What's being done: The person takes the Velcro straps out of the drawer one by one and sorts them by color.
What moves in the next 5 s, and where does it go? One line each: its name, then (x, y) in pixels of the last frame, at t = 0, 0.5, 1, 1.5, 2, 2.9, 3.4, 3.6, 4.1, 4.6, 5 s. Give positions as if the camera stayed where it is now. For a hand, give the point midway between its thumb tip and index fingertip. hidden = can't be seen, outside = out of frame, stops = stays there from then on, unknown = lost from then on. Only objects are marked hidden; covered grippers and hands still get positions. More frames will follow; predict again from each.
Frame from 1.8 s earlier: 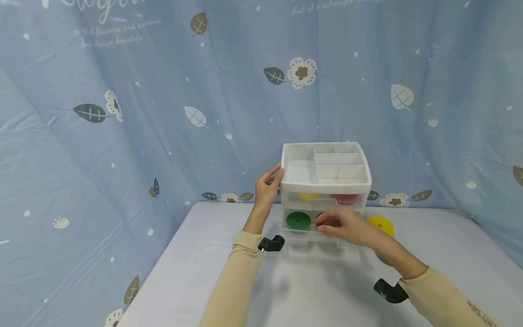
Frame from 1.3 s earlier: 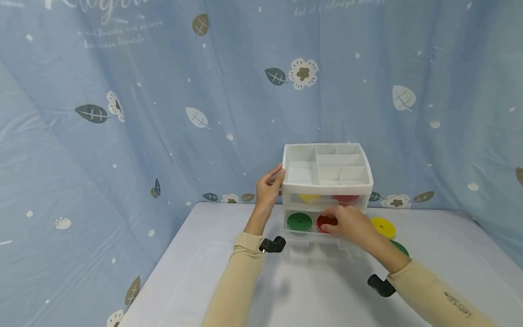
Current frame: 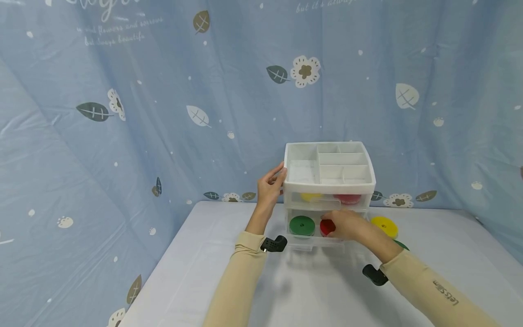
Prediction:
red Velcro strap roll: (332, 226) (334, 226) (338, 227) (356, 224) (392, 237) (402, 280) (400, 279) (400, 279) (400, 280) (402, 280) (404, 279)
right hand: (324, 233) (325, 234) (328, 230) (344, 225) (384, 238) (392, 283) (391, 283) (391, 282) (390, 282) (392, 282) (391, 263)

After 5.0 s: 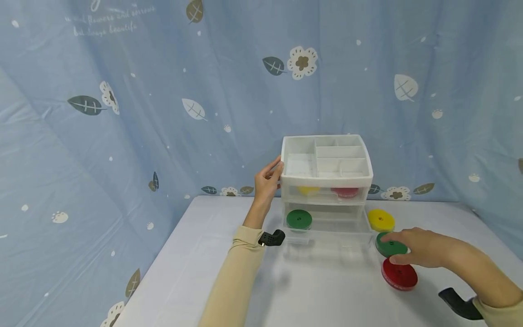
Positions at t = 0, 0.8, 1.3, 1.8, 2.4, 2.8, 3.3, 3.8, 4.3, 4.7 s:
green Velcro strap roll: (299, 219) (299, 219) (299, 219) (299, 219) (295, 220) (296, 221) (296, 220) (297, 220) (307, 220) (327, 219)
right hand: (387, 257) (355, 235) (322, 226) (299, 223) (291, 227) (291, 227) (290, 226) (292, 227) (299, 225) (320, 225)

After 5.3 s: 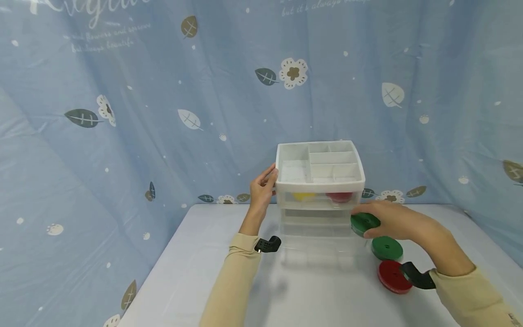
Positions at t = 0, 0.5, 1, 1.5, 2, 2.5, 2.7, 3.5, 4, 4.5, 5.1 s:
green Velcro strap roll: (366, 224) (405, 237) (417, 249) stops
clear plastic drawer: (323, 238) (323, 238) (323, 238) (323, 238) (323, 238) (323, 238) (323, 238) (323, 238) (323, 236) (321, 230) (319, 218)
right hand: (357, 231) (398, 240) (412, 252) (410, 255) (403, 255) (377, 268) (358, 273) (322, 248) (323, 243) (321, 238) (318, 220)

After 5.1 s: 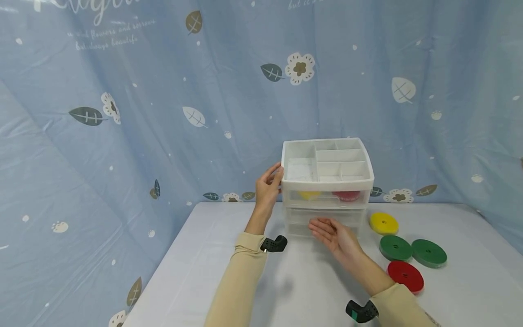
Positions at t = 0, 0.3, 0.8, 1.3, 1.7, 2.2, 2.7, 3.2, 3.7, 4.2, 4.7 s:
clear plastic drawer: (327, 198) (327, 198) (327, 198) (327, 198) (327, 198) (326, 198) (326, 198) (326, 204) (330, 219) (331, 224) (332, 225)
right hand: (325, 220) (324, 217) (323, 216) (319, 213) (326, 203) (330, 199) (330, 200) (330, 208) (335, 227) (339, 234) (339, 237)

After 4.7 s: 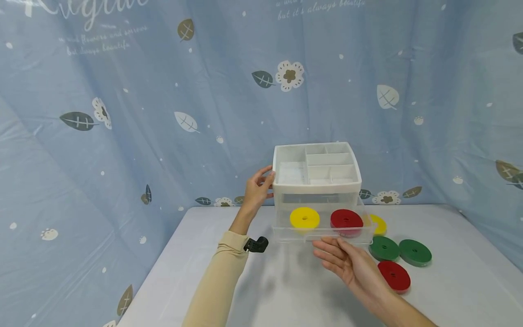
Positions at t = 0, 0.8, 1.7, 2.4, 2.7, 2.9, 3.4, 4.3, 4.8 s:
red Velcro strap roll: (346, 221) (346, 221) (346, 221) (342, 220) (339, 218) (339, 217) (339, 218) (394, 213) (428, 265)
right hand: (329, 238) (330, 238) (330, 220) (331, 224) (328, 222) (329, 223) (331, 223) (384, 219) (419, 267)

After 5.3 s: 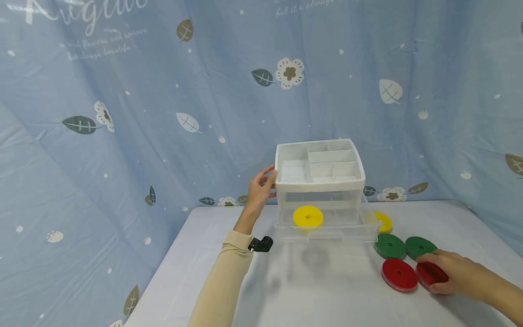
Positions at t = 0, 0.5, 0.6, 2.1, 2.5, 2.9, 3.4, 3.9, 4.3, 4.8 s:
right hand: (424, 282) (424, 284) (423, 284) (408, 240) (390, 225) (348, 214) (307, 218) (295, 222) stops

